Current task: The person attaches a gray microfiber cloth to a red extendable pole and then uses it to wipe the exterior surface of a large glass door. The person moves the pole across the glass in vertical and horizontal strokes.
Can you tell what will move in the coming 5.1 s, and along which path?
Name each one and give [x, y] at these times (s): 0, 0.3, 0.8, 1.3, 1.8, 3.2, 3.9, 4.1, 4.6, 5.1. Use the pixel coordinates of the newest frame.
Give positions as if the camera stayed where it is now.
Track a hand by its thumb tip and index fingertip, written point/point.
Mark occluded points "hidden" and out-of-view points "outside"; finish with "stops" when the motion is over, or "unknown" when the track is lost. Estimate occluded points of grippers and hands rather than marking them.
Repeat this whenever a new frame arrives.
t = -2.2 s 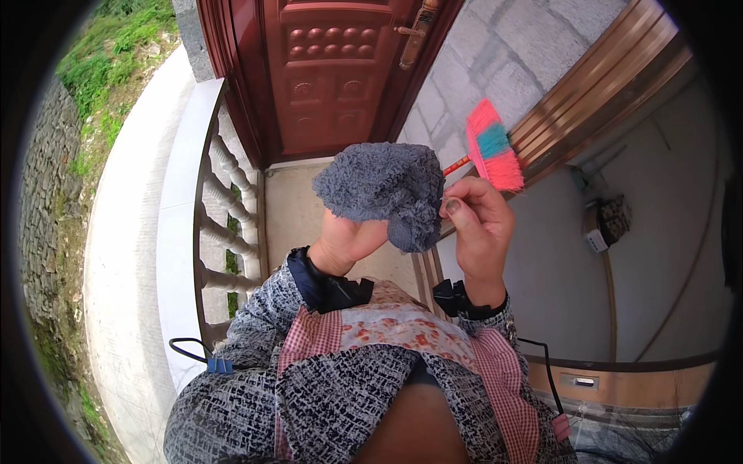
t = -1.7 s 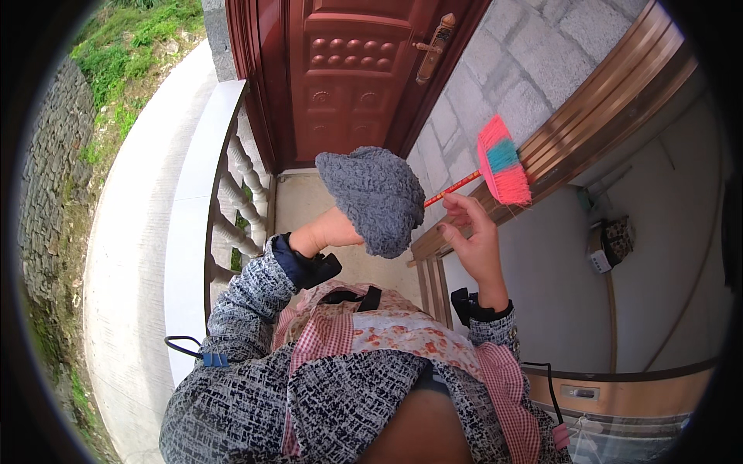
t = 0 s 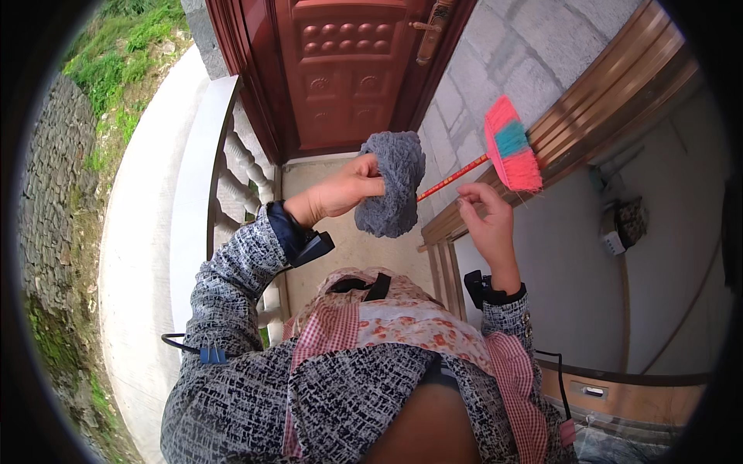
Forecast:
gray microfiber cloth: [392, 183] [397, 201] [401, 213] [464, 184] [469, 207] [433, 234] [457, 296] [438, 258] [461, 222] [461, 196]
left hand: [394, 187]/[409, 169] [402, 184]/[406, 181] [408, 183]/[400, 182] [399, 140]/[459, 133] [377, 186]/[399, 185] [347, 226]/[353, 216] [403, 306]/[408, 293] [364, 255]/[372, 243] [410, 155]/[406, 162] [474, 92]/[487, 111]
right hand: [461, 208]/[462, 190] [448, 178]/[448, 154] [436, 211]/[425, 206] [553, 187]/[525, 153] [562, 205]/[548, 175] [494, 287]/[503, 284] [486, 305]/[489, 294] [491, 296]/[495, 290] [541, 245]/[540, 239] [534, 234]/[516, 211]

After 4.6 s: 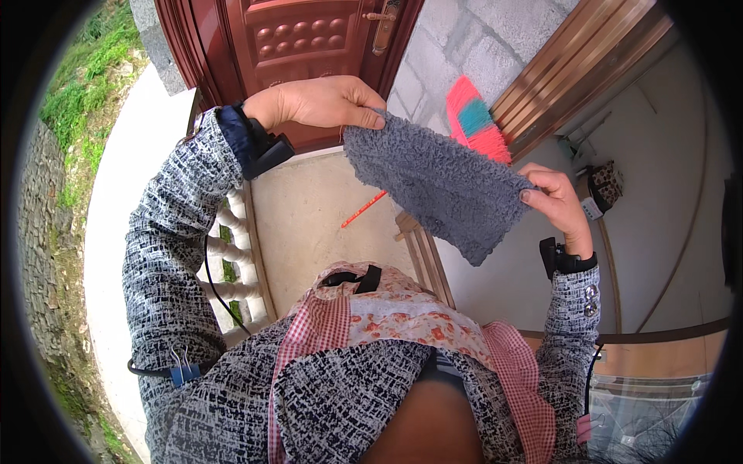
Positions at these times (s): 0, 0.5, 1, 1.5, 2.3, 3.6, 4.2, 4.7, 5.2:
gray microfiber cloth: [439, 183] [436, 156] [426, 175] [485, 205] [537, 225] [511, 227] [502, 208] [505, 291] [506, 282]
red-handled broom with pink and teal bristles: [475, 118] [475, 118] [475, 118] [475, 118] [475, 118] [536, 189] [537, 180] [537, 212] [534, 196]
left hand: [381, 124]/[378, 132] [437, 53]/[451, 70] [460, 123]/[460, 135] [456, 174]/[463, 174] [532, 145]/[524, 162] [501, 191]/[508, 195] [483, 138]/[490, 149] [480, 104]/[481, 100] [481, 245]/[490, 250]
right hand: [521, 197]/[519, 192] [512, 188]/[492, 167] [444, 233]/[449, 216] [529, 220]/[505, 199] [587, 299]/[572, 260] [540, 271]/[552, 271] [534, 280]/[548, 272] [537, 306]/[548, 302] [546, 292]/[550, 287]

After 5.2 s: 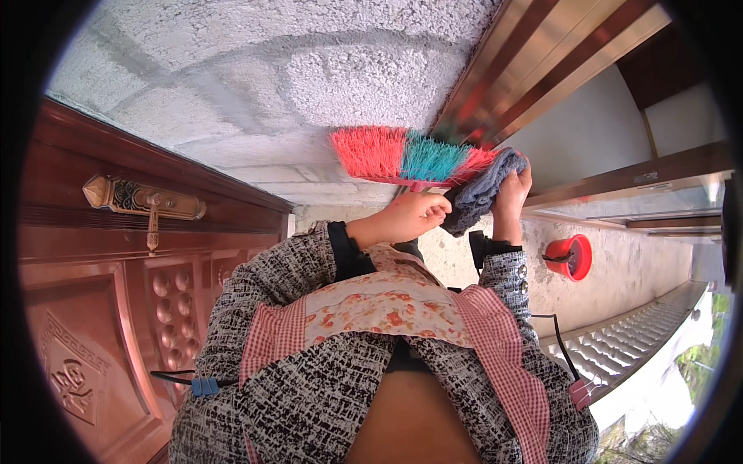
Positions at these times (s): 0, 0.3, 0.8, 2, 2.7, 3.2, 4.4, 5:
gray microfiber cloth: [481, 193] [483, 187] [475, 201] [473, 209] [434, 192] [416, 174] [416, 259] [422, 278]
red-handled broom with pink and teal bristles: [420, 159] [418, 159] [421, 161] [434, 164] [421, 150] [416, 141] [416, 250] hidden
left hand: [442, 223]/[448, 212] [453, 222]/[451, 210] [427, 257]/[426, 251] [432, 267]/[436, 250] [367, 192]/[365, 182] [335, 149]/[326, 137] [339, 235]/[352, 240] [344, 249]/[367, 244]
right hand: [509, 158]/[507, 150] [503, 165]/[507, 152] [505, 164]/[512, 148] [509, 160]/[512, 148] [501, 168]/[508, 150] [495, 168]/[499, 155] [510, 242]/[488, 235] [503, 284]/[489, 273]

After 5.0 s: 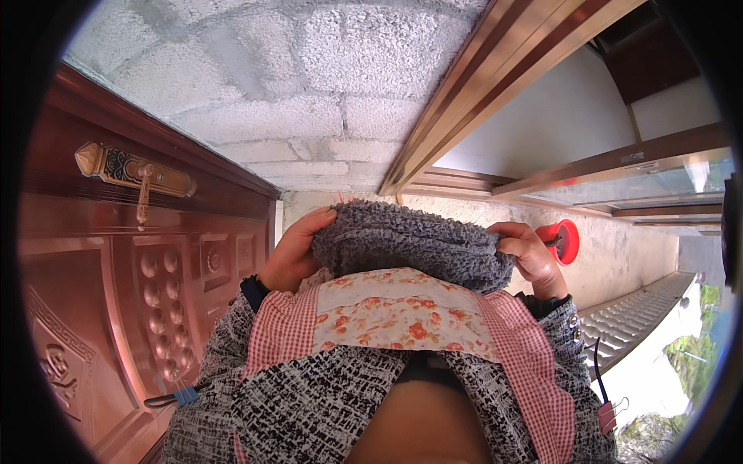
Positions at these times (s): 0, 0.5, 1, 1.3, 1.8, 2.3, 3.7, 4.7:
gray microfiber cloth: [412, 241] [400, 237] [419, 216] [429, 222] [402, 241] [399, 234] [415, 244] [410, 245]
red-handled broom with pink and teal bristles: hidden hidden [412, 223] [422, 228] [397, 223] hidden hidden hidden
left hand: [331, 211]/[355, 208] [328, 216]/[341, 221] [360, 207]/[374, 209] [375, 212]/[384, 201] [429, 213]/[425, 213] [410, 182]/[414, 185] [424, 210]/[435, 213] [418, 202]/[426, 207]
right hand: [497, 247]/[482, 237] [491, 225]/[478, 222] [503, 196]/[487, 183] [506, 184]/[496, 174] [473, 192]/[464, 187] [466, 198]/[461, 192] [503, 232]/[505, 212] [500, 265]/[475, 242]

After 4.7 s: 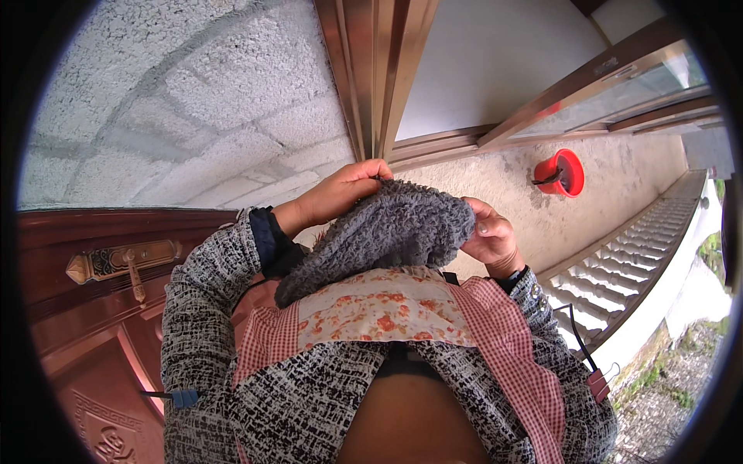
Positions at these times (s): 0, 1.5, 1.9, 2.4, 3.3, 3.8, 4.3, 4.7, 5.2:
gray microfiber cloth: [383, 234] [340, 199] [376, 160] [398, 221] [444, 287] [421, 284] [429, 260] [396, 271] [404, 256]
red-handled broom with pink and teal bristles: hidden [324, 207] [350, 168] [367, 199] [417, 281] [407, 286] [416, 274] [381, 288] [388, 263]
left hand: [378, 188]/[390, 190] [307, 168]/[319, 160] [328, 200]/[316, 170] [332, 202]/[326, 175] [385, 313]/[402, 268] [386, 303]/[412, 278] [421, 290]/[424, 267] [392, 306]/[387, 272] [368, 275]/[377, 255]
right hand: [482, 225]/[448, 210] [353, 172]/[355, 149] [395, 134]/[404, 120] [387, 152]/[381, 154] [450, 262]/[440, 249] [435, 243]/[408, 239] [369, 243]/[365, 242] [358, 247]/[354, 252] [386, 268]/[373, 263]

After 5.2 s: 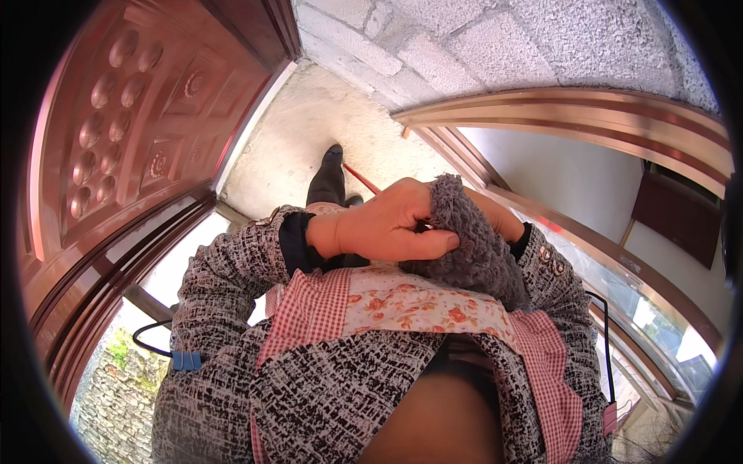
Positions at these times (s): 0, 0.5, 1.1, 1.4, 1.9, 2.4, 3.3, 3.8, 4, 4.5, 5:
gray microfiber cloth: [470, 249] [478, 263] [478, 251] [466, 254] [456, 261] [453, 258] [444, 258] [441, 242] [436, 246] [439, 222] [454, 154]
red-handled broom with pink and teal bristles: [447, 238] [444, 233] [450, 223] [437, 215] [427, 215] [429, 213] [437, 226] [437, 224] [437, 223] [437, 221] [448, 158]
left hand: [449, 243]/[466, 231] [415, 213]/[420, 207] [443, 244]/[447, 232] [403, 246]/[400, 234] [400, 271]/[388, 260] [408, 260]/[412, 252] [418, 205]/[430, 210] [421, 178]/[420, 186] [413, 194]/[411, 202] [402, 153]/[408, 158] [398, 104]/[407, 110]
right hand: [427, 232]/[408, 209] [447, 230]/[409, 207] [439, 190]/[413, 181] [442, 215]/[417, 202] [432, 221]/[412, 207] [430, 215]/[416, 201] [444, 236]/[427, 216] [440, 239]/[422, 208] [440, 244]/[423, 215] [515, 288]/[509, 232] [507, 203]/[542, 190]

